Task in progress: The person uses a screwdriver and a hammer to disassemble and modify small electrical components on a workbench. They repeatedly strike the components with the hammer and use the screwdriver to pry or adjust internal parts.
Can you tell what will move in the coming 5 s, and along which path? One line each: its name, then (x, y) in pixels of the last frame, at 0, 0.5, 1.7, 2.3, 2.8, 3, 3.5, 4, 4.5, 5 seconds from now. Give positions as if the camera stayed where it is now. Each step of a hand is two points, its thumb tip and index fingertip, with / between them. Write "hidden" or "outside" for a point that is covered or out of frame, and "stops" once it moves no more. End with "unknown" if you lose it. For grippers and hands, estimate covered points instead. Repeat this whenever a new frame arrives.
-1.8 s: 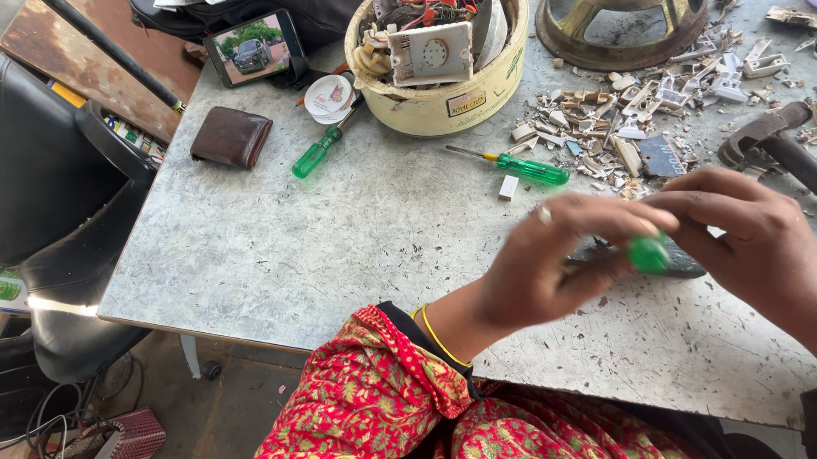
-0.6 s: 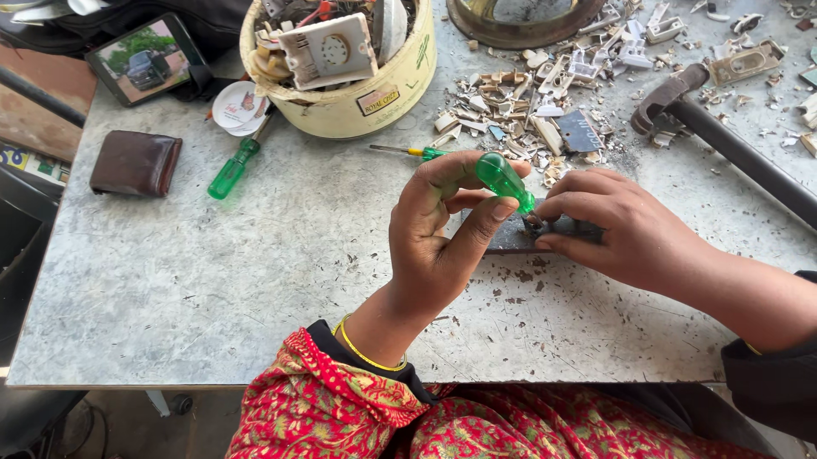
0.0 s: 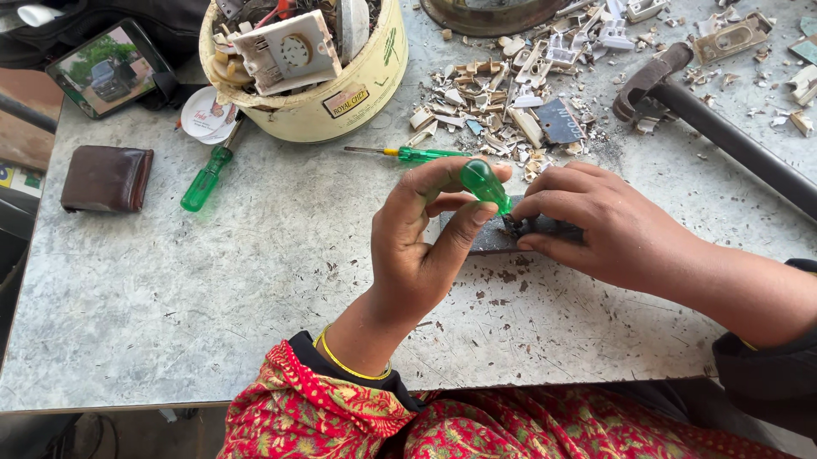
green screwdriver with thin shaft: (493, 194) (500, 185) (526, 176) (473, 182) (475, 174) (440, 163) (448, 200) (431, 192) stops
claw hammer with dark handle: (715, 128) (715, 128) hidden (755, 149) (669, 143) stops
small black and metal switch component: (514, 227) (514, 233) (514, 233) (514, 233) (514, 233) (518, 228) (569, 209) (543, 233) (545, 225) (548, 223)
left hand: (489, 205)/(474, 166) (506, 203)/(509, 177) (531, 201)/(529, 160) (477, 189)/(490, 159) (477, 181)/(490, 153) (447, 170)/(457, 139) (475, 191)/(471, 149) (539, 240)/(537, 208) (527, 231)/(538, 206) (528, 231)/(539, 209)
right hand: (524, 250)/(515, 215) (602, 164)/(604, 112) (683, 109)/(673, 7) (647, 109)/(638, 58) (538, 245)/(529, 200) (539, 239)/(536, 214) (569, 219)/(563, 194) (555, 240)/(557, 207) (555, 245)/(553, 210) (564, 250)/(554, 210)

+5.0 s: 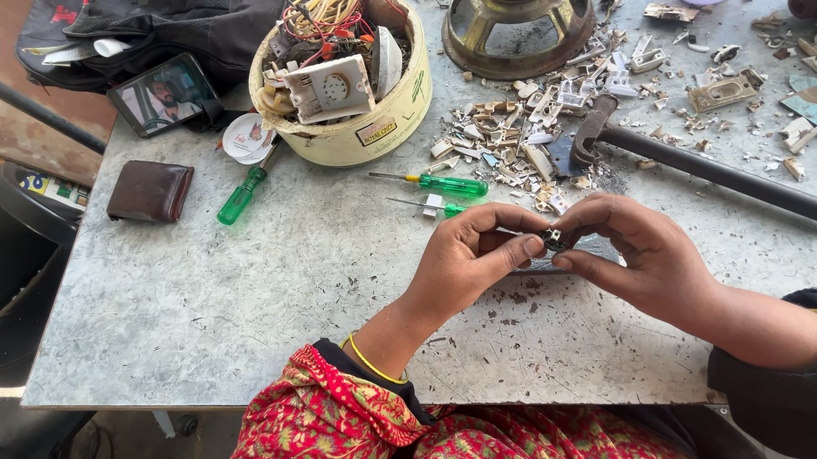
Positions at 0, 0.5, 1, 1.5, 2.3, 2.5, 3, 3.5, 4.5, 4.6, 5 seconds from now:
small black and metal switch component: (551, 240) (556, 251) (552, 246) (554, 240) (558, 242) (561, 249) (497, 360) (537, 274) (563, 258) stops
left hand: (533, 247)/(544, 228) (541, 260)/(548, 240) (544, 262)/(547, 236) (536, 252)/(542, 227) (540, 255)/(546, 230) (536, 260)/(545, 244) (514, 236)/(521, 231) (527, 246)/(530, 223) (550, 278)/(553, 246) (547, 272)/(550, 245) (542, 266)/(545, 254)
right hand: (566, 267)/(557, 230) (561, 267)/(566, 238) (568, 258)/(563, 235) (576, 246)/(559, 229) (573, 260)/(568, 229) (568, 268)/(572, 240) (549, 306)/(534, 285) (562, 291)/(551, 267) (590, 264)/(576, 248) (587, 265)/(574, 251) (587, 260)/(570, 252)

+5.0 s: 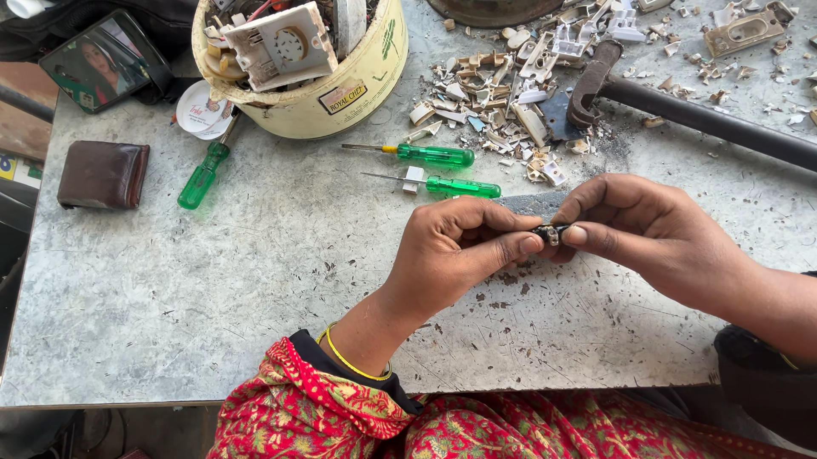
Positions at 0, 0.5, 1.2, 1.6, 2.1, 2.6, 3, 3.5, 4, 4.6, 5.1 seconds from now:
green screwdriver with yellow collar: (408, 152) (408, 152) (408, 152) (408, 152) (408, 152) (408, 152) (408, 152) (424, 162) (405, 130) (423, 159) (471, 180)
small black and metal switch component: (550, 235) (552, 235) (551, 231) (541, 225) (532, 238) (536, 230) (540, 233) (540, 232) (539, 223) (536, 232) (544, 216)
left hand: (529, 245)/(532, 231) (528, 245)/(530, 227) (529, 244)/(538, 222) (520, 237)/(522, 218) (519, 248)/(514, 229) (464, 195)/(467, 180) (431, 186)/(441, 159) (430, 164)/(439, 140) (415, 145)/(402, 117) (411, 170)/(385, 136) (464, 194)/(434, 159)
right hand: (580, 234)/(562, 225) (585, 235)/(562, 225) (584, 236)/(561, 226) (567, 238)/(555, 208) (558, 249)/(545, 227) (559, 241)/(540, 224) (567, 235)/(541, 221) (562, 245)/(538, 223) (559, 242)/(538, 214) (553, 249)/(533, 230) (564, 231)/(549, 211)

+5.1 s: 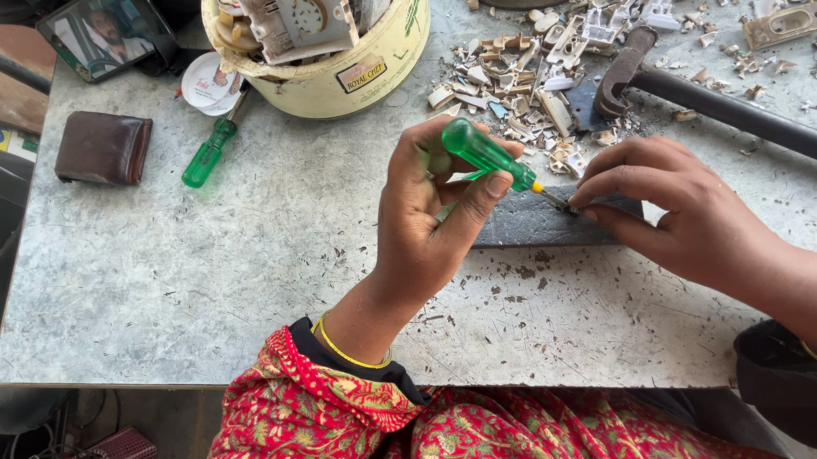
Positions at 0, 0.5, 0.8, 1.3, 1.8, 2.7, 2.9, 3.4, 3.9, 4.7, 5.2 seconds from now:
green screwdriver with yellow collar: (508, 167) (512, 172) (514, 177) (513, 177) (562, 162) (573, 168) (588, 171) (586, 156) (581, 159) (538, 162) (494, 143)
claw hammer with dark handle: (710, 102) (710, 102) (710, 102) (710, 102) (710, 102) outside outside hidden hidden (706, 99) (706, 129)
left hand: (500, 181)/(471, 143) (510, 189)/(476, 147) (516, 195)/(477, 149) (519, 195)/(486, 145) (577, 196)/(575, 145) (588, 204)/(593, 149) (600, 205)/(600, 151) (596, 196)/(598, 150) (592, 201)/(594, 154) (550, 202)/(554, 169) (494, 147)/(495, 108)
right hand: (593, 225)/(578, 204) (584, 225)/(577, 201) (582, 227)/(573, 201) (579, 227)/(571, 203) (611, 189)/(607, 143) (781, 62)/outside outside (791, 288)/(783, 214) (738, 269)/(697, 213) (705, 106)/(703, 56) (563, 228)/(549, 184)

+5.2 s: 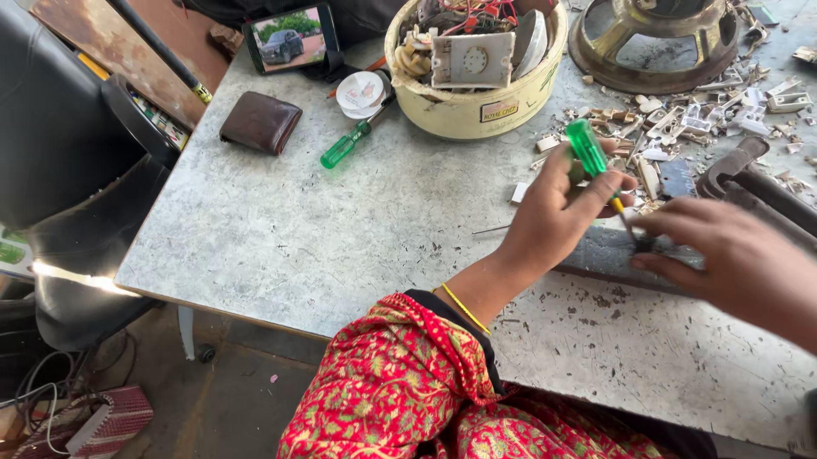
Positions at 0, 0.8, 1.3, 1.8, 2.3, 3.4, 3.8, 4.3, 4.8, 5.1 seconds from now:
green screwdriver with yellow collar: (603, 176) (548, 169) (567, 193) (539, 171) stops
small black and metal switch component: (642, 242) (682, 230) (666, 219) (665, 220) (659, 231) (672, 235) (677, 240) (678, 235) (682, 241) (684, 242)
left hand: (611, 175)/(615, 146) (538, 142)/(549, 149) (546, 184)/(584, 153) (665, 239)/(668, 216) (634, 228)/(648, 216) (650, 251)/(663, 216) (647, 253)/(662, 221) (643, 249)/(660, 220) (655, 253)/(671, 232) (658, 260)/(673, 232)
right hand: (639, 269)/(632, 228) (667, 237)/(674, 207) (672, 235)/(660, 211) (664, 237)/(682, 209) (650, 260)/(663, 217) (670, 252)/(673, 231) (687, 242)/(662, 235) (667, 262)/(684, 229) (673, 268)/(696, 245) (677, 271)/(699, 249)

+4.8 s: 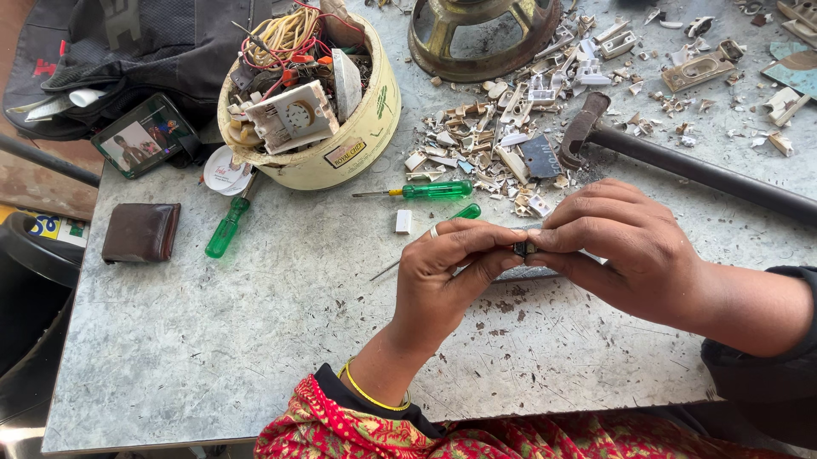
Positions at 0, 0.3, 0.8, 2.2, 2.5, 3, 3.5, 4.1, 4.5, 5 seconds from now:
small black and metal switch component: (523, 247) (526, 248) (518, 238) (521, 239) (528, 234) (523, 236) (511, 247) (518, 240) (537, 232) (542, 235)
left hand: (514, 259)/(518, 236) (517, 268)/(519, 236) (498, 248)/(511, 217) (514, 261)/(512, 227) (509, 255)/(515, 226) (511, 259)/(511, 234) (512, 266)/(522, 242) (517, 255)/(511, 237) (520, 257)/(521, 229) (526, 257)/(531, 232)
right hand: (537, 267)/(545, 241) (542, 269)/(550, 244) (544, 253)/(530, 228) (538, 253)/(528, 224) (555, 251)/(542, 225) (550, 249)/(543, 228) (613, 163)/(614, 149) (563, 245)/(550, 218) (562, 238)/(550, 219) (561, 246)/(551, 227)

